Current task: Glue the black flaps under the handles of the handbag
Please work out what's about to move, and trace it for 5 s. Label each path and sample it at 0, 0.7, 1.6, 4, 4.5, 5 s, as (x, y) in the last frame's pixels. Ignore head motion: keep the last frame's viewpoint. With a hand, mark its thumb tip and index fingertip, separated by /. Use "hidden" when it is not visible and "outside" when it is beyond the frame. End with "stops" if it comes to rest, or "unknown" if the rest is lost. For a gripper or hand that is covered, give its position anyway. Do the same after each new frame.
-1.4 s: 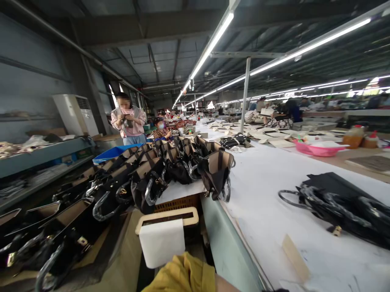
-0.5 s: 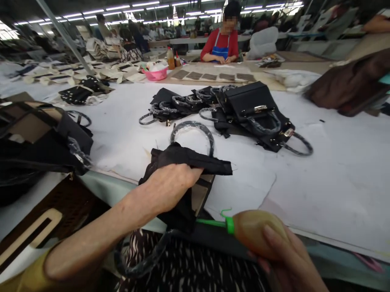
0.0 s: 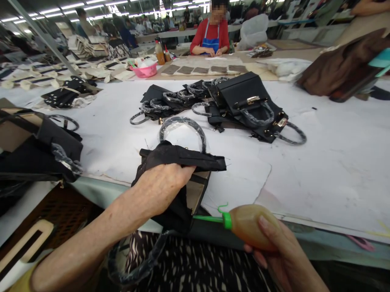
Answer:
black handbag with plastic-wrapped handles: (175, 188) (175, 188) (175, 188) hidden (209, 164) (210, 159)
amber glue bottle with green nozzle: (251, 226) (252, 228) hidden outside (266, 96) (270, 102)

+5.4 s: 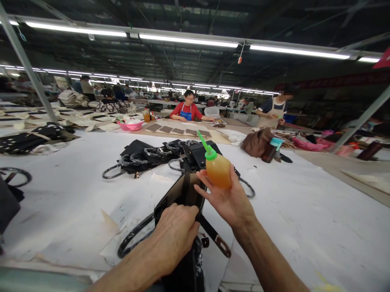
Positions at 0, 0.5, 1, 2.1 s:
amber glue bottle with green nozzle: (218, 170) (228, 177) (227, 177) (225, 178)
left hand: (194, 224)/(194, 228) (169, 223)/(179, 223) (161, 218)/(161, 230) (169, 214)/(167, 211)
right hand: (231, 164)/(212, 165) (236, 167)/(219, 169) stops

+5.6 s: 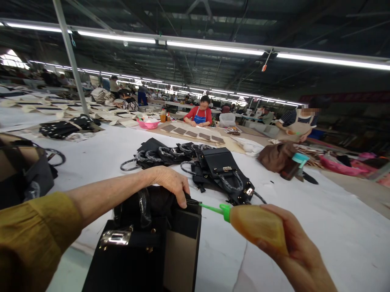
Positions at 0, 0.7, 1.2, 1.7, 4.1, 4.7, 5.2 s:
black handbag with plastic-wrapped handles: (149, 242) (146, 243) (148, 242) (150, 243) hidden (163, 221) (163, 217)
amber glue bottle with green nozzle: hidden (252, 230) (250, 229) (246, 234) outside (246, 268) (236, 238)

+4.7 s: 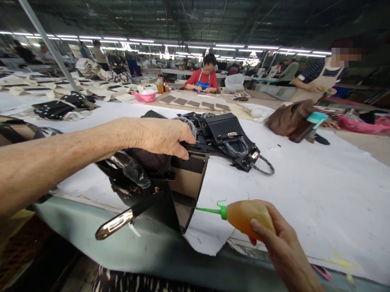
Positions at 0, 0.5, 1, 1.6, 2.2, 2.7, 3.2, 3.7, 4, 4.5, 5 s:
black handbag with plastic-wrapped handles: (163, 183) (165, 181) (162, 180) (163, 181) (162, 186) (163, 192) (162, 194) stops
amber glue bottle with green nozzle: (248, 217) (239, 195) (228, 185) (228, 186) (227, 189) (227, 190) (226, 192) stops
left hand: (185, 159)/(181, 159) (189, 165)/(187, 166) (188, 167)/(186, 166) (188, 170)/(186, 169) (186, 174)/(186, 174) (184, 184)/(186, 184) (182, 188)/(187, 186) stops
right hand: (251, 215)/(249, 206) (242, 193)/(242, 189) (226, 185)/(233, 179) (227, 185)/(233, 179) (224, 189)/(229, 182) (226, 189)/(229, 184) (224, 191)/(229, 186) (227, 187)/(229, 188) (228, 187)/(231, 190) stops

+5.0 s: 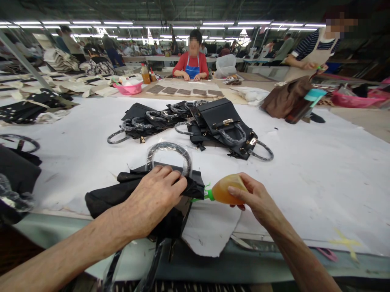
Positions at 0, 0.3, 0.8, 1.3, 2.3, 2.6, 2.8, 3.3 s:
amber glue bottle with green nozzle: (229, 190) (228, 193) (229, 199) (231, 205) (237, 219) (237, 220) (237, 225) (243, 237)
right hand: (227, 186)/(229, 186) (228, 190)/(231, 190) (228, 196)/(231, 196) (231, 201)/(232, 201) (239, 209)/(233, 211) (241, 211)/(231, 214) (241, 213)/(231, 217) (246, 229)/(239, 229)

